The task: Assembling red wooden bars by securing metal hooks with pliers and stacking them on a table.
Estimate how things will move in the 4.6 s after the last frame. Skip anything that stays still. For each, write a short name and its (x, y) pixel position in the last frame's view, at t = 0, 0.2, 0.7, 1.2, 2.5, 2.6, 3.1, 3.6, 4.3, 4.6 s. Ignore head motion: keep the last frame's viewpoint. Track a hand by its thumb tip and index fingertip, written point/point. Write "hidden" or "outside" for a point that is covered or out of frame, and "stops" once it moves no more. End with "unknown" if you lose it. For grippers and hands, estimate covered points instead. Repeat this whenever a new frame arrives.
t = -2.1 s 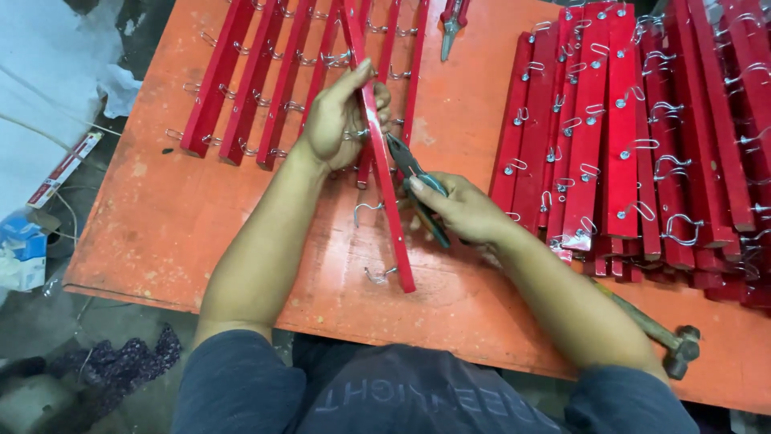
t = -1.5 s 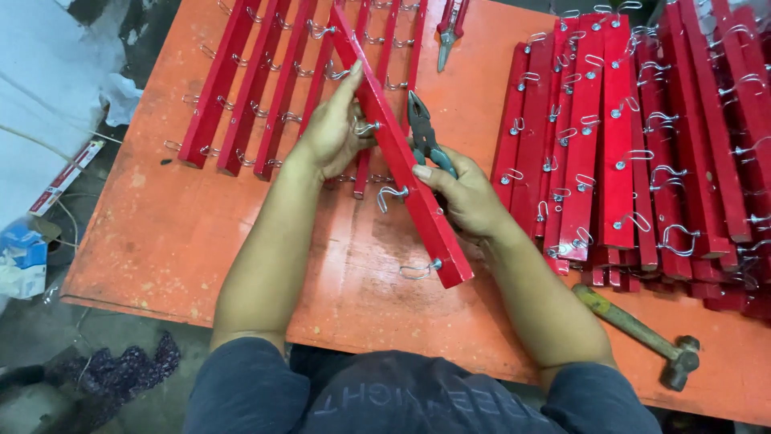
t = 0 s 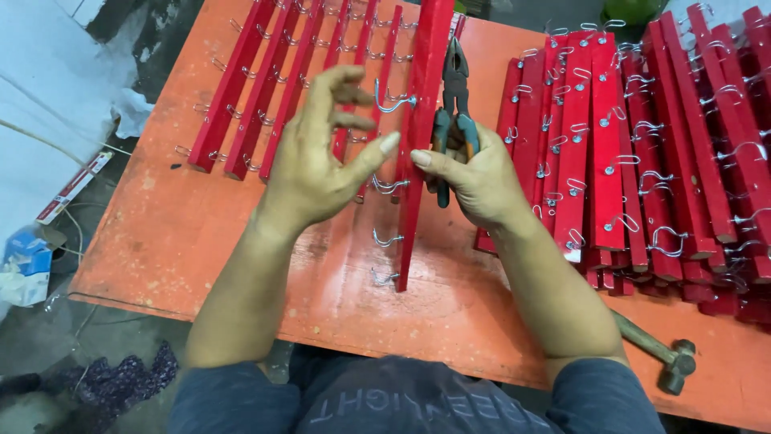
red wooden bar with metal hooks: (420, 145) (415, 144) (415, 136) (413, 137) (351, 132) (351, 133) (351, 135) (353, 135) (351, 132) (363, 130)
pliers with teal and black handles: (455, 115) (450, 112) (451, 105) (451, 104) (431, 113) (426, 116) (428, 110) (432, 107) (393, 154) (401, 152)
left hand: (395, 147)/(370, 80) (382, 114)/(385, 89) (393, 101)/(371, 114) (393, 103)/(381, 118) (329, 77)/(348, 55) (335, 80)/(355, 54) (367, 110)/(357, 69) (371, 116)/(361, 74) (366, 110)/(356, 70) (381, 104)/(373, 64)
right hand: (414, 156)/(436, 154) (408, 156)/(434, 154) (407, 157)/(424, 137) (404, 155)/(423, 136) (435, 121)/(437, 140) (430, 123)/(434, 144) (436, 122)/(437, 137) (436, 118)/(434, 131) (406, 121)/(398, 183) (397, 144)/(394, 175)

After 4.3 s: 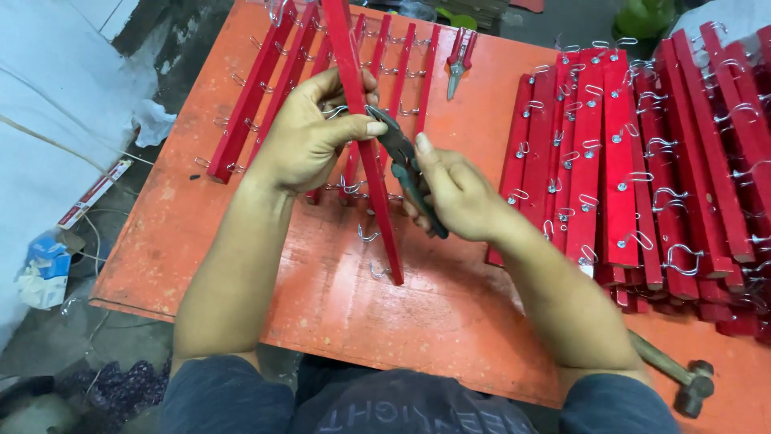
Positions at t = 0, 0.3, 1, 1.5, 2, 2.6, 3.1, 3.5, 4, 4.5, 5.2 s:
red wooden bar with metal hooks: (366, 147) (378, 145) (405, 130) (401, 131) (383, 132) (355, 139) (343, 144) (343, 146) (346, 141) (337, 138) (337, 139)
pliers with teal and black handles: (407, 169) (415, 167) (433, 142) (426, 142) (415, 154) (397, 149) (446, 61) (439, 59) (437, 32) (395, 38) (358, 99)
left hand: (382, 126)/(373, 88) (397, 121)/(389, 82) (391, 45)/(377, 16) outside outside outside (355, 53)/outside (357, 57)/outside (354, 42)/outside (320, 24)/outside (302, 8)/outside
right hand: (421, 138)/(412, 197) (411, 159)/(407, 189) (399, 176)/(425, 166) (394, 180)/(412, 167) (380, 196)/(408, 182) (372, 200)/(387, 174) (461, 78)/(468, 95) (455, 76)/(442, 80) (450, 49)/(444, 60) outside/(431, 74) (345, 98)/(348, 115)

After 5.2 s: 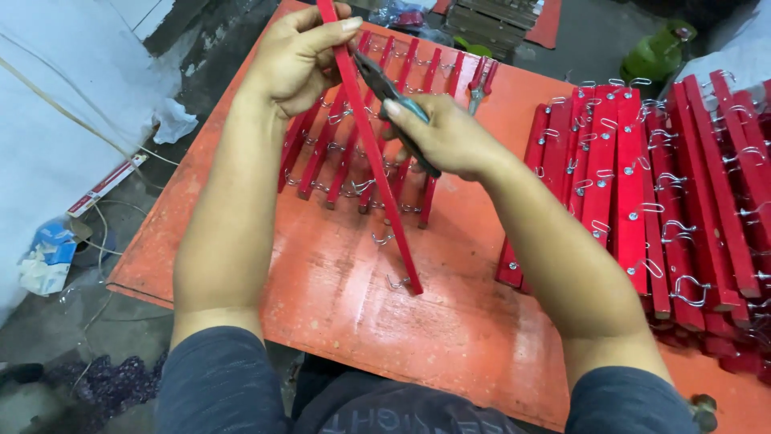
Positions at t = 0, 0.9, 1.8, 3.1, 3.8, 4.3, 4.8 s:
red wooden bar with metal hooks: (371, 147) (445, 158) (477, 150) (474, 126) (477, 134) (476, 140) (484, 144)
pliers with teal and black handles: (398, 111) (470, 144) (508, 146) (518, 150) (518, 158) (507, 162) (518, 165)
left hand: (355, 26)/(350, 16) (443, 123)/(444, 123) (482, 124)/(470, 120) (473, 140)/(461, 132) (478, 145)/(468, 133) (480, 148)/(468, 142) (496, 158)/(478, 150)
right hand: (388, 109)/(385, 126) (450, 142)/(448, 147) (484, 150)/(491, 146) (504, 143)/(504, 143) (502, 155)/(500, 153) (487, 160)/(486, 162) (499, 162)/(496, 165)

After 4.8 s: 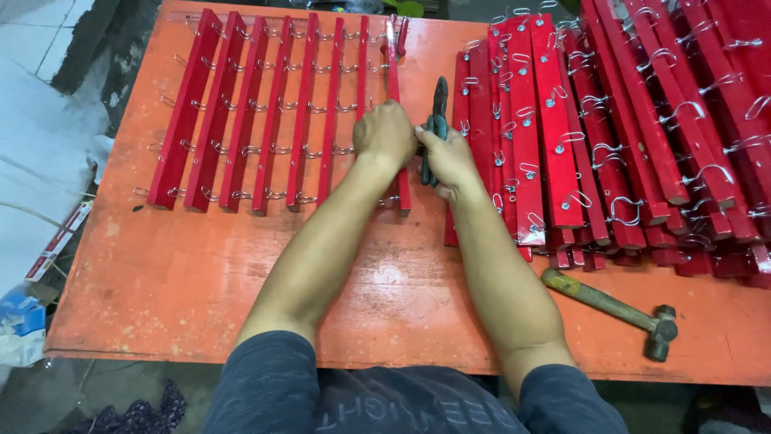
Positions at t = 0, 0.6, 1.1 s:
red wooden bar with metal hooks: (396, 113) (394, 94) (397, 91)
pliers with teal and black handles: (436, 127) (424, 130) (416, 127)
left hand: (411, 124)/(393, 121) (402, 101)/(385, 96) (375, 81)/(381, 96)
right hand: (414, 129)/(416, 132) (397, 150)/(407, 139) (405, 143)/(406, 141)

